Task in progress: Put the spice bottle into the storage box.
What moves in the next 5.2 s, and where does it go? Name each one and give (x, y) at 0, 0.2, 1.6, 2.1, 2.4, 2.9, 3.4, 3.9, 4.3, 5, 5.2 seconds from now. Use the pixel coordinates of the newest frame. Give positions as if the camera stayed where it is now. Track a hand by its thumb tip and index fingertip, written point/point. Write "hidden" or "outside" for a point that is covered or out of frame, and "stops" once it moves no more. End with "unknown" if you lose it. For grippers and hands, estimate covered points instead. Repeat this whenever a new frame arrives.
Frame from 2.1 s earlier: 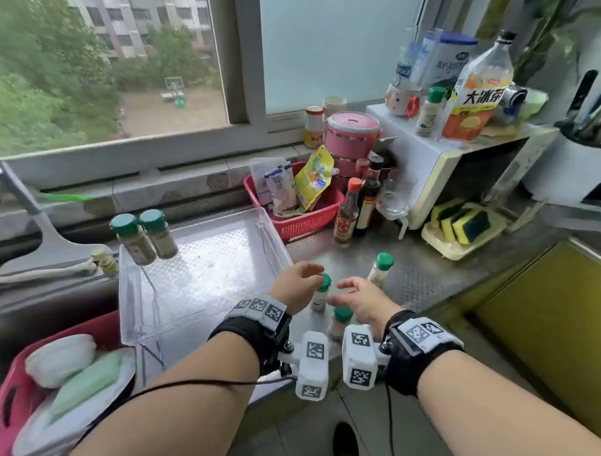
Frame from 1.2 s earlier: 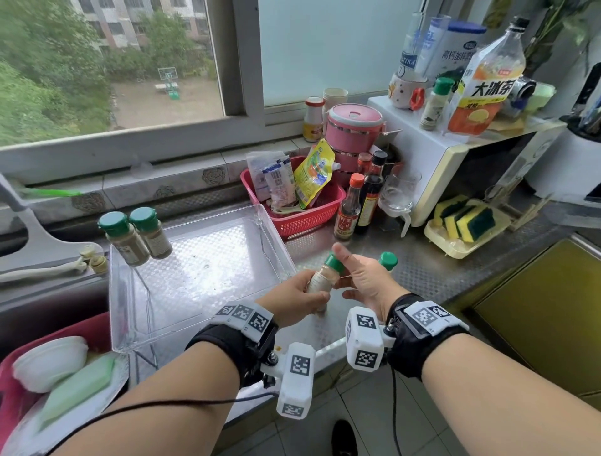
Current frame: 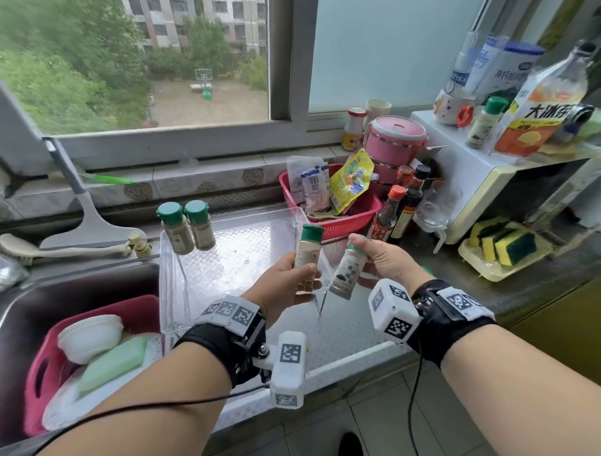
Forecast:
green-capped spice bottle with orange-brown powder: (307, 252) (292, 255) (182, 240) (194, 235) (225, 230) (247, 218) stops
green-capped spice bottle with white label: (348, 270) (323, 266) (223, 218) stops
left hand: (315, 266)/(318, 258) (315, 272)/(305, 260) (206, 250)/(198, 245) (215, 247)/(214, 242) (244, 250)/(246, 244) (222, 246)/(223, 237) (220, 246)/(217, 236) (248, 239)/(252, 231) (311, 229)/(316, 221) (390, 250)/(397, 245) (393, 258)/(398, 254)
right hand: (348, 236)/(348, 248) (320, 231)/(321, 243) (218, 230)/(217, 209) (228, 224)/(234, 208) (218, 233)/(215, 236) (238, 223)/(239, 206) (234, 220)/(236, 206) (262, 221)/(276, 196) (332, 219)/(340, 209) (409, 275)/(419, 258) (412, 285)/(419, 262)

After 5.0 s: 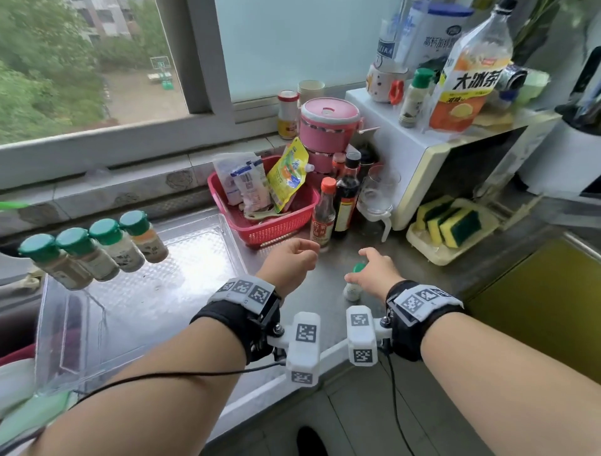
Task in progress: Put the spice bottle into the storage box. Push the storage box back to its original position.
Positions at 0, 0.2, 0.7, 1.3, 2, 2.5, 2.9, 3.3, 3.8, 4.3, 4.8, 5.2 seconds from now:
green-capped spice bottle with pale powder: (354, 283) (355, 282) (358, 276) (335, 248) (221, 230) (176, 233) (159, 225) (155, 227) (147, 229) (134, 236) stops
left hand: (314, 256)/(322, 249) (321, 263)/(328, 257) (336, 275)/(335, 265) (340, 275)/(332, 255) (249, 256)/(226, 236) (139, 261)/(128, 260) (111, 269)/(113, 264) (110, 273)/(113, 264) (117, 274)/(120, 266) (62, 286)/(62, 276) (53, 325)/(62, 338) (77, 315)/(79, 326)
right hand: (347, 276)/(359, 253) (351, 285)/(360, 257) (351, 273)/(358, 267) (324, 222)/(330, 234) (215, 246)/(229, 236) (182, 250)/(187, 233) (173, 241)/(175, 226) (171, 244)/(170, 222) (165, 242)/(172, 224) (202, 235)/(212, 223) (217, 265)/(232, 260) (215, 266)/(244, 249)

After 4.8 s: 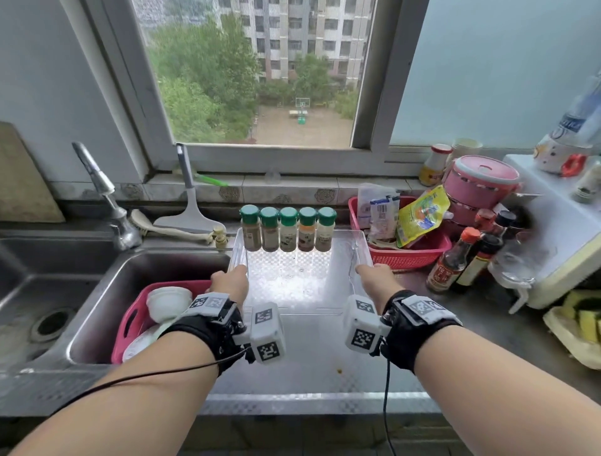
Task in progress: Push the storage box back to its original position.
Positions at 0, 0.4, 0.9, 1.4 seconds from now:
clear plastic storage box: (300, 272) (301, 271) (301, 254) (301, 234)
left hand: (241, 267)/(234, 279) (254, 267)/(242, 277) (253, 250)/(237, 257) (258, 230)/(241, 238)
right hand: (356, 269)/(363, 270) (354, 269)/(375, 265) (347, 253)/(370, 255) (343, 230)/(357, 239)

